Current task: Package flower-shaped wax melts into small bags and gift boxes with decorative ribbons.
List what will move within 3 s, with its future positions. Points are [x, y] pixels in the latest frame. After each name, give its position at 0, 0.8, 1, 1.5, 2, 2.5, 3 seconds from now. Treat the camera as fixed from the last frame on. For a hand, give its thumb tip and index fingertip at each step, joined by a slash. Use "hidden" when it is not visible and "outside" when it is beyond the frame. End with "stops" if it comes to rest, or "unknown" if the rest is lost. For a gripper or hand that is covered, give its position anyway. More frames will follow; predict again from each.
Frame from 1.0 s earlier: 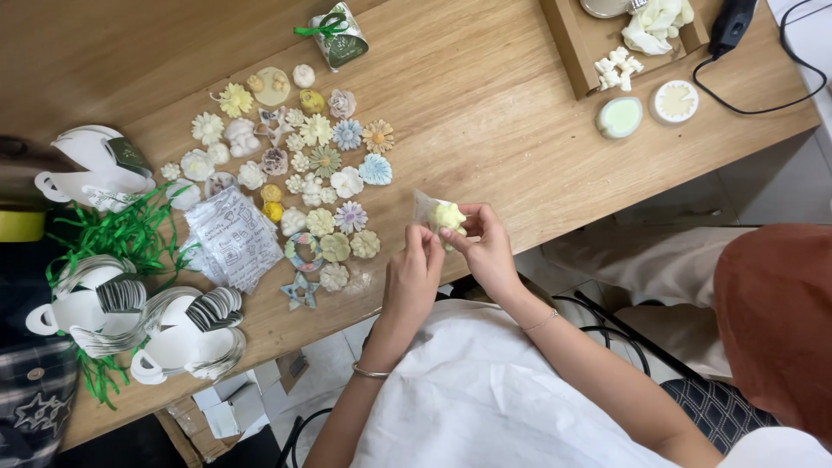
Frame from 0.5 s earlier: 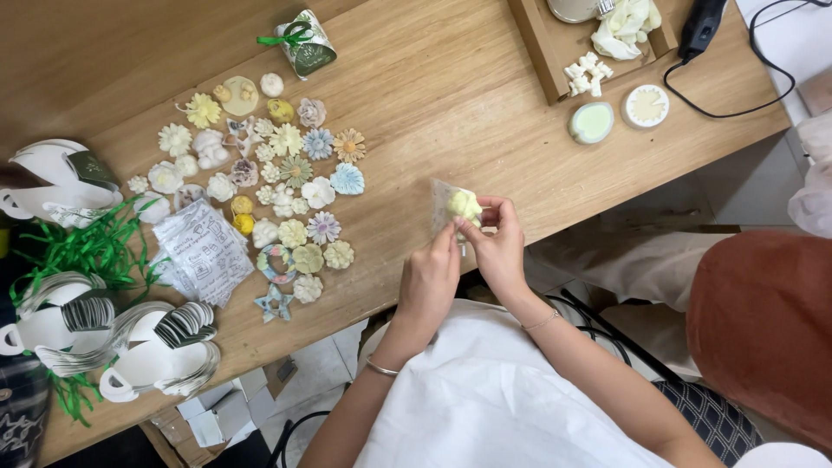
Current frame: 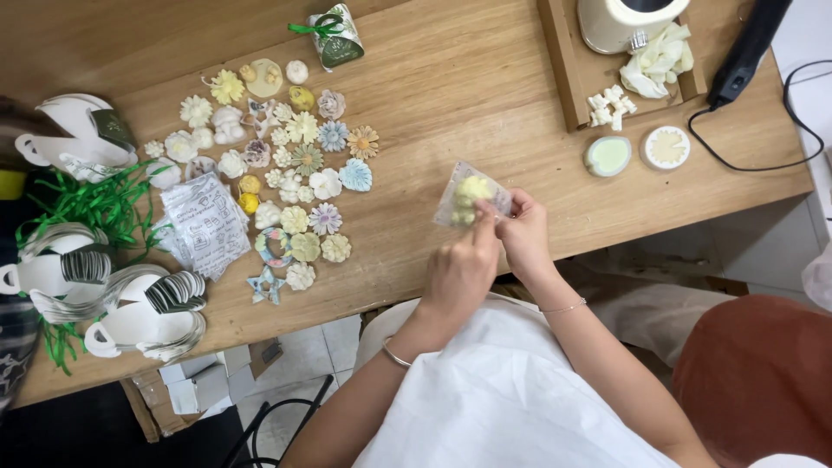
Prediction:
pale yellow flower wax melt: [473, 195] [498, 206] [510, 193] [509, 214] [485, 177] [512, 205] [517, 197]
small clear printed plastic bag: [471, 198] [499, 214] [514, 208] [518, 228] [506, 171] [518, 195] [523, 185]
left hand: [491, 237]/[485, 209] [473, 200]/[462, 191] [497, 209]/[485, 197] [513, 228]/[509, 205] [502, 185]/[483, 168] [508, 190]/[503, 171] [497, 181]/[502, 180]
right hand: [482, 206]/[486, 201] [489, 238]/[483, 184] [502, 227]/[504, 174] [522, 244]/[509, 225] [589, 146]/[545, 148] [561, 166]/[580, 128] [576, 165]/[579, 152]

